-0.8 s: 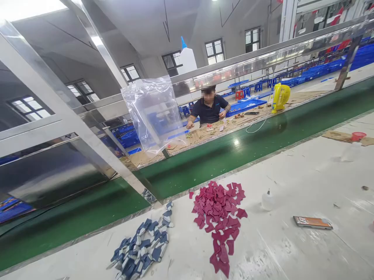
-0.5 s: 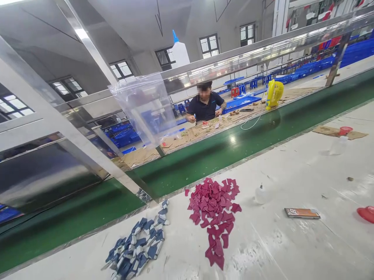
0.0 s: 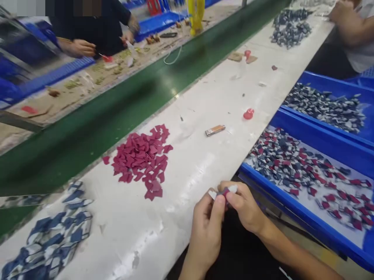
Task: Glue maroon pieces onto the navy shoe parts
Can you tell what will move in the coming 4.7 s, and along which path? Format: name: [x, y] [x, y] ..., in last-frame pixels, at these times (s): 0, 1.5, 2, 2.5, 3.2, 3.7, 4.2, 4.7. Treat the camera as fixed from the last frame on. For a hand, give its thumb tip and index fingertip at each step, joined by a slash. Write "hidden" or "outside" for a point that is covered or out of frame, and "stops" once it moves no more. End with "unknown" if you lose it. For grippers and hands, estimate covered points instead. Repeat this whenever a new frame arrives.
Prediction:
clear glue bottle with needle tip: [183, 128] [183, 128] [183, 128] [183, 128] [183, 128] [194, 152] [200, 159] [207, 156]
navy and grey shoe part: hidden hidden hidden hidden [157, 240] [168, 230] [178, 213] [187, 198]
left hand: [221, 198]/[224, 212] [113, 235]/[88, 230] [111, 225]/[93, 218] [118, 237]/[115, 221] [166, 234]/[156, 228] [170, 234]/[169, 218] [203, 185]/[199, 173] [200, 196]/[196, 189]

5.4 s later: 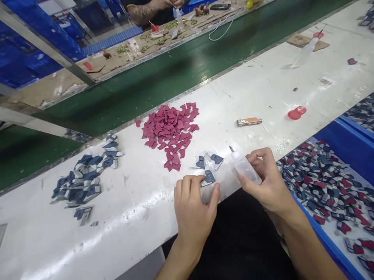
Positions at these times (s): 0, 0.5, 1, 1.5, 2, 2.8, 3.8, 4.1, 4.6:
clear glue bottle with needle tip: [247, 170] [245, 169] [238, 172] [248, 173] [241, 166] [238, 171] [264, 161] [253, 171] [249, 170]
navy and grey shoe part: [207, 178] [211, 178] [208, 178] [208, 178] [210, 178] [210, 177] [205, 170] stops
navy and grey shoe part: [216, 160] [216, 160] [216, 160] [216, 160] [216, 160] [216, 160] [223, 169] [221, 179] [221, 179]
left hand: [212, 183]/[207, 179] [217, 183]/[211, 181] [219, 182]/[211, 182] [219, 182]/[211, 183] [217, 182]/[211, 183] [218, 181]/[211, 181] [215, 179]/[218, 174] [223, 189]/[217, 181] [226, 185]/[219, 181]
right hand: [239, 175]/[249, 163] [236, 167]/[240, 169] [230, 171]/[233, 172] [235, 172]/[243, 175] [231, 165]/[240, 169] [229, 170]/[235, 171] [259, 156]/[260, 165] [243, 169]/[246, 173] [240, 170]/[244, 173]

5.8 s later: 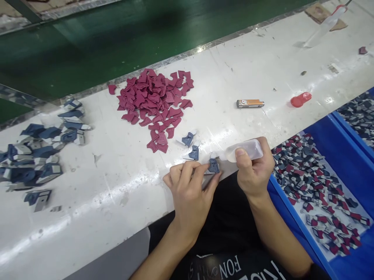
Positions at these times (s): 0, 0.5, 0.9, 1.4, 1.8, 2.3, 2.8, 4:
clear glue bottle with needle tip: [244, 151] [246, 155] [275, 145] [281, 144] [273, 146] [252, 148] [256, 153] [245, 163]
navy and grey shoe part: [213, 166] [213, 165] [217, 159] [221, 152] stops
navy and grey shoe part: [188, 139] [188, 139] [188, 139] [188, 139] [178, 138] [191, 151] [203, 164] [205, 164]
left hand: [216, 171]/[210, 168] [216, 171]/[209, 168] [219, 164]/[213, 161] [175, 148]/[185, 133] [179, 143]/[178, 139] unknown
right hand: [237, 148]/[243, 155] [236, 153]/[240, 158] [270, 143]/[261, 155] [271, 143]/[260, 148] [266, 146]/[254, 149] [252, 140]/[233, 151] [245, 152]/[236, 158] [234, 160]/[240, 168]

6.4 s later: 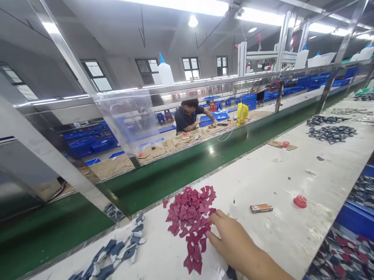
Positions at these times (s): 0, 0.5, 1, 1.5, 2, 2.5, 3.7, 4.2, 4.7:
flat maroon piece: hidden hidden [244, 247] outside outside outside hidden hidden outside
right hand: [212, 229]/[209, 225] [205, 223]/[200, 217] [237, 240]/[237, 246] [270, 279]/outside outside outside unknown

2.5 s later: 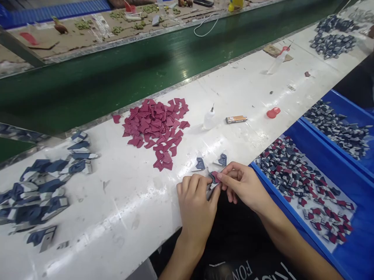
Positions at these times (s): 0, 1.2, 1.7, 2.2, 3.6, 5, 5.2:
navy and grey shoe part: [213, 181] hidden hidden [222, 174] [193, 186] [163, 184] [163, 184]
flat maroon piece: [215, 177] hidden hidden [223, 174] [196, 187] [161, 185] [161, 185]

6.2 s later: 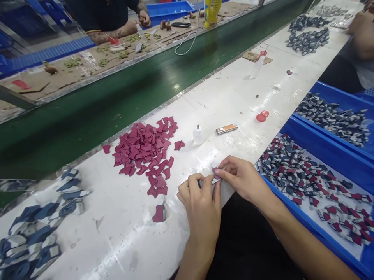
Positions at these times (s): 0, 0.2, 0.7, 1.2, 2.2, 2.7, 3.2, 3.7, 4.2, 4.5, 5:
navy and grey shoe part: [216, 174] [216, 173] [214, 171] [215, 175] [224, 185] [226, 194] [218, 204] [184, 207] hidden hidden hidden
flat maroon piece: [215, 170] [215, 170] [216, 174] [216, 177] [224, 189] [225, 196] [217, 207] [186, 208] hidden hidden hidden
flat maroon piece: hidden hidden hidden hidden hidden hidden hidden [178, 147] [183, 149] [215, 171] [215, 174]
right hand: [212, 170]/[218, 171] [213, 168]/[218, 173] [208, 168]/[221, 173] [206, 167]/[221, 170] [222, 175]/[224, 188] [224, 197]/[235, 208] [217, 206]/[232, 213] [180, 154]/[179, 145] [179, 155]/[181, 159] [216, 165]/[216, 176] [210, 169]/[215, 173]

